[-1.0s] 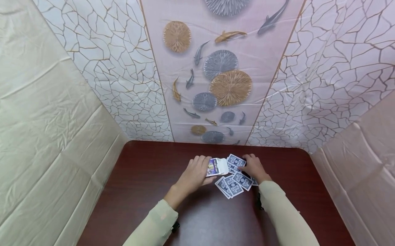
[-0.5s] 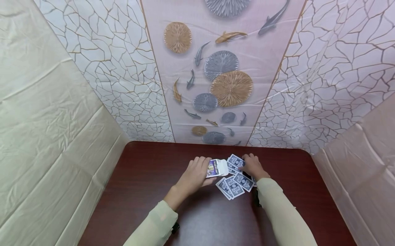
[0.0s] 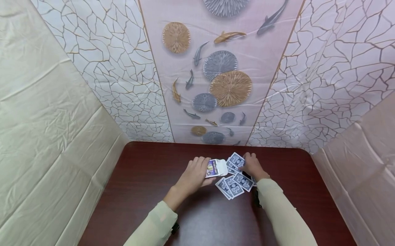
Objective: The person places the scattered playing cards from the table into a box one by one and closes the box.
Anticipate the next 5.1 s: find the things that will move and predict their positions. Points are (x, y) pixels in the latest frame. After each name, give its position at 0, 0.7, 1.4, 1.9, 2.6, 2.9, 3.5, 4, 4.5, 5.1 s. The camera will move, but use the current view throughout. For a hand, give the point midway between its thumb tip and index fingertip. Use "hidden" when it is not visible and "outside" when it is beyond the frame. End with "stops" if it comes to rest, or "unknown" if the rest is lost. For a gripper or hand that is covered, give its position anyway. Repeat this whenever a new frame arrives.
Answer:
blue-backed playing card: (238, 161) (238, 163) (242, 164) (242, 164) (246, 159) (243, 159) (237, 161) (236, 165) (234, 167) (232, 166)
left hand: (215, 168) (215, 168) (216, 167) (217, 167) (219, 167) (221, 166) stops
right hand: (244, 163) (246, 162) (250, 163) (250, 163) (254, 158) (252, 158) (246, 160) (244, 163) (242, 165) (240, 161)

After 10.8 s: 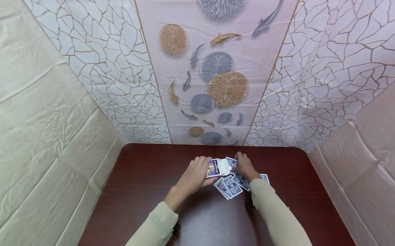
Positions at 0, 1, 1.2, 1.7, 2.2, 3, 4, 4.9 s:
blue-backed playing card: (233, 164) (236, 165) (235, 166) (237, 169) (239, 164) (243, 158) (235, 160) (231, 166)
right hand: (237, 164) (242, 160) (243, 161) (244, 165) (247, 161) (251, 155) (243, 157) (239, 160)

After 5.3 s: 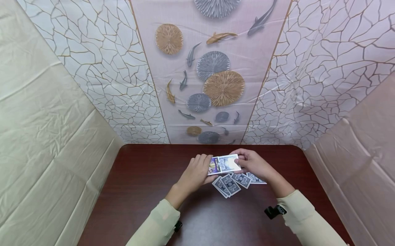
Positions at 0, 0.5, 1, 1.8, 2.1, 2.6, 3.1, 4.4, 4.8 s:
right hand: (236, 158) (234, 158) (232, 161) (228, 163) (227, 164) (227, 163) (232, 157) (245, 170) (245, 175)

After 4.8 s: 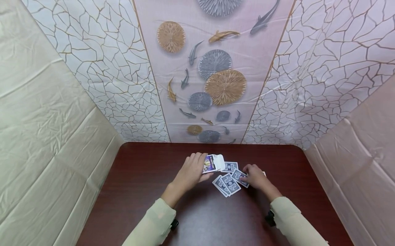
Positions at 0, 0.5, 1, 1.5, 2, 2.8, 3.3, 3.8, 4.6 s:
blue-backed playing card: (241, 178) (241, 178) (240, 178) (240, 179) (242, 176) (245, 176) (244, 172) (247, 169) (243, 160)
right hand: (245, 174) (245, 177) (246, 177) (248, 176) (249, 174) (251, 172) (251, 169) (254, 166) (251, 157)

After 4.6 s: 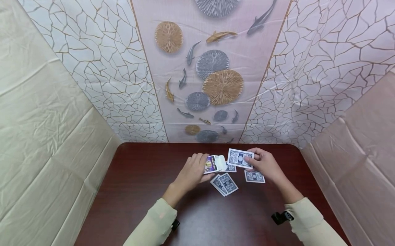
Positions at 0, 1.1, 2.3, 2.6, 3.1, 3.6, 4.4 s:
blue-backed playing card: (241, 159) (230, 161) (227, 165) (225, 165) (224, 165) (223, 165) (220, 166)
right hand: (249, 156) (238, 157) (232, 160) (232, 159) (233, 159) (230, 161) (225, 163)

